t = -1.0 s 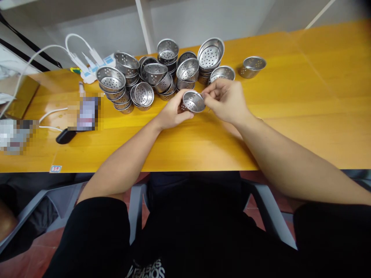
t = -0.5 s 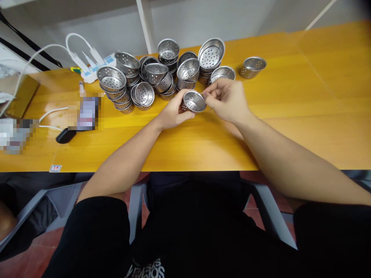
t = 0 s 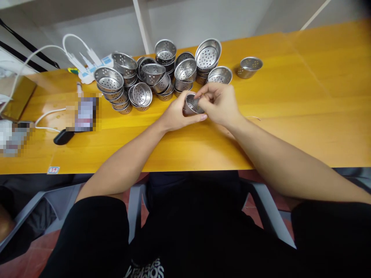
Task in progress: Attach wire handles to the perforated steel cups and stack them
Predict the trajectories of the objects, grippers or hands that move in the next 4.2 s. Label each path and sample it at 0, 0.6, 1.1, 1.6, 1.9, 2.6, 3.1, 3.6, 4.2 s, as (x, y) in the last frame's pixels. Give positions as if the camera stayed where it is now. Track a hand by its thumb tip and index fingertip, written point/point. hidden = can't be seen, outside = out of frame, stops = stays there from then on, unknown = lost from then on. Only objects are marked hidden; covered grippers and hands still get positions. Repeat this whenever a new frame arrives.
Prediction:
perforated steel cup with wire handle: (192, 105) (187, 103) (188, 103) (187, 100) (185, 99) (186, 99) (187, 96) (186, 58) (183, 66)
left hand: (202, 124)/(197, 99) (197, 117)/(194, 98) (199, 120)/(194, 98) (197, 115)/(192, 92) (195, 113)/(189, 89) (195, 116)/(191, 90) (196, 109)/(190, 88) (194, 108)/(191, 95) (194, 108)/(191, 96)
right hand: (189, 102)/(195, 101) (190, 110)/(197, 106) (190, 109)/(199, 105) (191, 102)/(197, 95) (190, 106)/(196, 100) (186, 119)/(190, 110) (192, 108)/(194, 97) (194, 70)/(192, 67) (195, 69)/(192, 59)

